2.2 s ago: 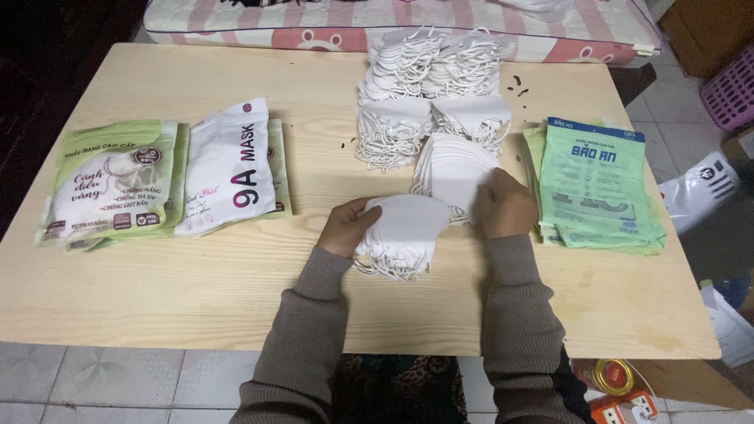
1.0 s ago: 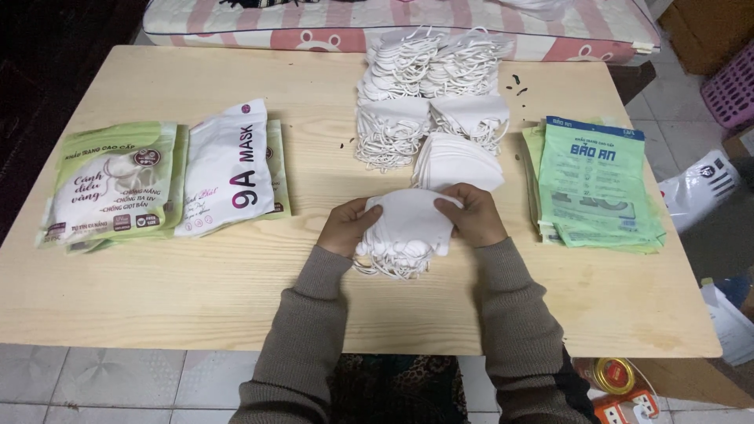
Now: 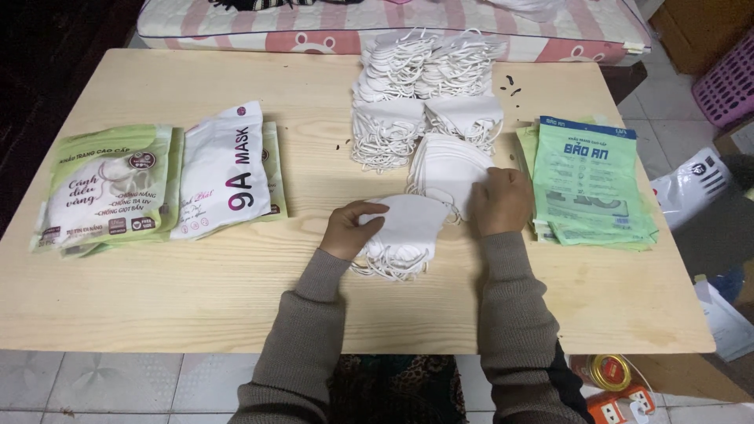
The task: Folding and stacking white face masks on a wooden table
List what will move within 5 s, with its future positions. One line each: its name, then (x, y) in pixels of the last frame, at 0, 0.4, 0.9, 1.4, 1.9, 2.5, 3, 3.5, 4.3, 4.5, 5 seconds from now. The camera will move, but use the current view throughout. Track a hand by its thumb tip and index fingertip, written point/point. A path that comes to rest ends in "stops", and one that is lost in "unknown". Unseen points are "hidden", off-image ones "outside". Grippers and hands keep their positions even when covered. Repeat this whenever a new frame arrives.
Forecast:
stack of white face masks: (399, 236) (397, 237) (396, 242) (336, 191) (368, 215) (397, 240) (397, 242) (396, 242) (401, 236) stops
white face mask: (454, 177) (463, 186) (411, 223) hidden hidden hidden hidden hidden hidden hidden hidden
small bunch of white face masks: hidden hidden hidden (379, 237) (432, 200) hidden hidden hidden hidden hidden hidden
white face mask: hidden hidden hidden hidden hidden (457, 182) (460, 178) (404, 226) hidden hidden hidden
left hand: (382, 221)/(386, 206) (379, 222)/(385, 208) (383, 210)/(383, 203) (306, 185)/(312, 185) (342, 196)/(340, 190) (377, 212)/(379, 208) (376, 212)/(380, 209) (373, 206)/(380, 205) (376, 207)/(378, 206) (374, 206)/(378, 205) (369, 203)/(373, 211)
right hand: (482, 185)/(491, 173) (498, 170)/(496, 167) (443, 205)/(440, 201) (384, 229)/(391, 204) (444, 200)/(448, 168) (473, 186)/(478, 166) (488, 176)/(502, 165) (421, 217)/(425, 196) (460, 187)/(482, 162) (462, 189)/(483, 164) (470, 183)/(484, 165)

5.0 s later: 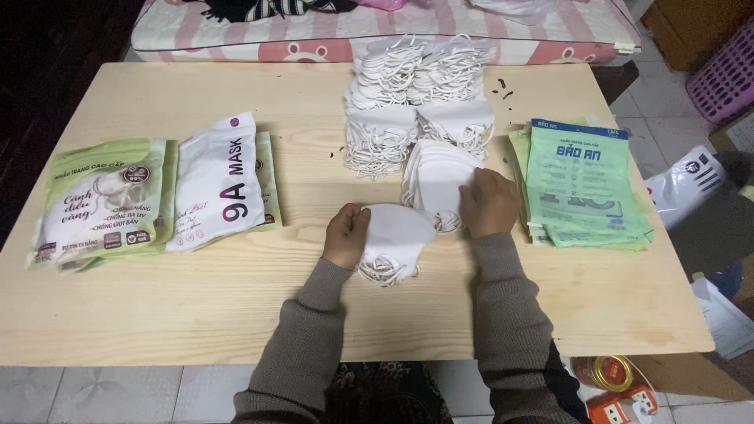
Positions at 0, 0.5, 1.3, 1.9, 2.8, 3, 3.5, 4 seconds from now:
white face mask: (445, 183) (448, 183) (446, 182) (455, 188) (400, 230) hidden hidden hidden
right hand: (464, 187)/(477, 169) (466, 188)/(479, 168) (467, 183)/(470, 184) (495, 172)/(501, 172) (453, 184)/(457, 185) (461, 190)/(477, 169) (462, 191)/(482, 170) (465, 192)/(482, 177)

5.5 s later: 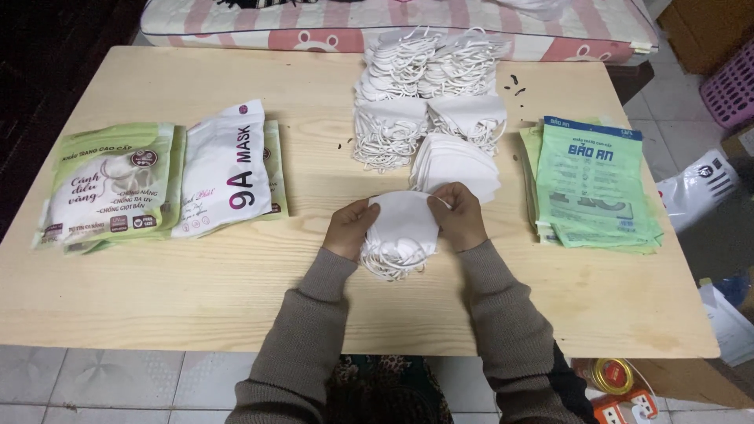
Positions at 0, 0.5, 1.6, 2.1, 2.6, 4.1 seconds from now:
white face mask: hidden (455, 177) (409, 219) (413, 222) hidden hidden
right hand: (432, 197)/(435, 196) (467, 188)/(490, 168) (434, 198)/(439, 195) (470, 180)/(474, 177) (472, 192)/(489, 175) (472, 188)/(495, 163)

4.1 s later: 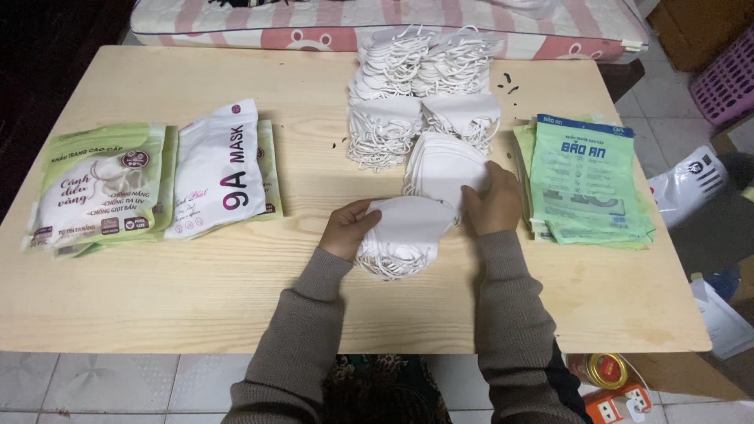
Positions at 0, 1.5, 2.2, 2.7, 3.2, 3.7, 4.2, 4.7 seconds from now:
stack of white face masks: (402, 236) (401, 238) (407, 235) (405, 236) (399, 243) (382, 219) (326, 209) (377, 222)
white face mask: (450, 177) (410, 222) (414, 222) hidden hidden hidden hidden hidden
white face mask: hidden hidden (450, 171) (447, 172) (438, 202) (384, 202) hidden hidden
small bunch of white face masks: hidden hidden hidden hidden hidden hidden (384, 238) (437, 191)
left hand: (382, 212)/(383, 200) (383, 206)/(385, 199) (377, 213)/(374, 190) (379, 218)/(387, 207) (384, 224)/(388, 204) (345, 192)/(346, 190) (305, 183)/(317, 171) (354, 197)/(356, 190)
right hand: (467, 187)/(490, 161) (431, 207)/(432, 202) (468, 189)/(486, 169) (475, 182)/(482, 180) (466, 181)/(473, 180) (445, 184)/(444, 182) (380, 239)/(384, 193) (443, 197)/(435, 168)

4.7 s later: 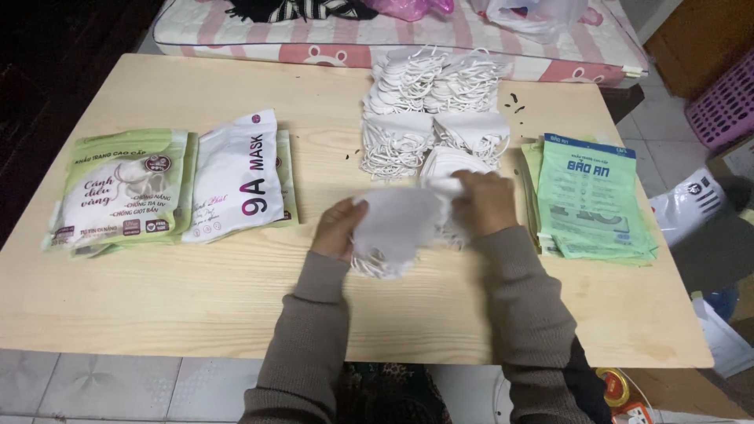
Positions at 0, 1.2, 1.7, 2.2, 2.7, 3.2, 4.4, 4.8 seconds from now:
stack of white face masks: (389, 231) (401, 247) (400, 244) (327, 215) (328, 215) (391, 229) (404, 252) (405, 255)
small bunch of white face masks: hidden hidden hidden (389, 245) (388, 248) (456, 199) hidden hidden
left hand: (368, 205)/(369, 199) (387, 215)/(397, 211) (387, 217)/(396, 208) (322, 188)/(329, 185) (323, 191)/(329, 186) (362, 199)/(366, 192) (394, 223)/(403, 216) (401, 224)/(409, 213)
right hand: (451, 209)/(444, 181) (417, 219)/(418, 212) (413, 212)/(413, 205) (390, 235)/(389, 202) (381, 239)/(384, 216) (467, 196)/(465, 174) (410, 229)/(414, 216) (402, 231)/(408, 218)

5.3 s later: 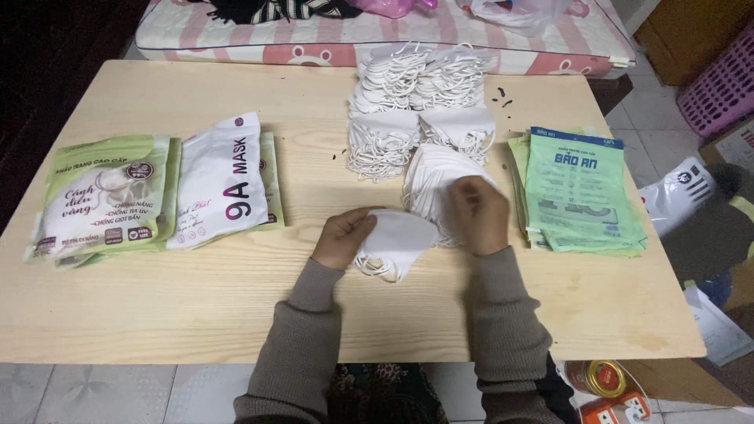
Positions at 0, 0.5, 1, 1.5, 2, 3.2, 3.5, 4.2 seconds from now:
white face mask: hidden (451, 200) (437, 223) (398, 245) hidden hidden hidden hidden
white face mask: hidden hidden hidden hidden hidden (444, 200) (447, 208) (397, 248)
right hand: (451, 188)/(452, 185) (462, 197)/(470, 180) (442, 197)/(446, 190) (394, 227)/(397, 218) (440, 189)/(439, 185) (461, 182)/(461, 185) (471, 178)/(477, 173) (397, 219)/(398, 213)

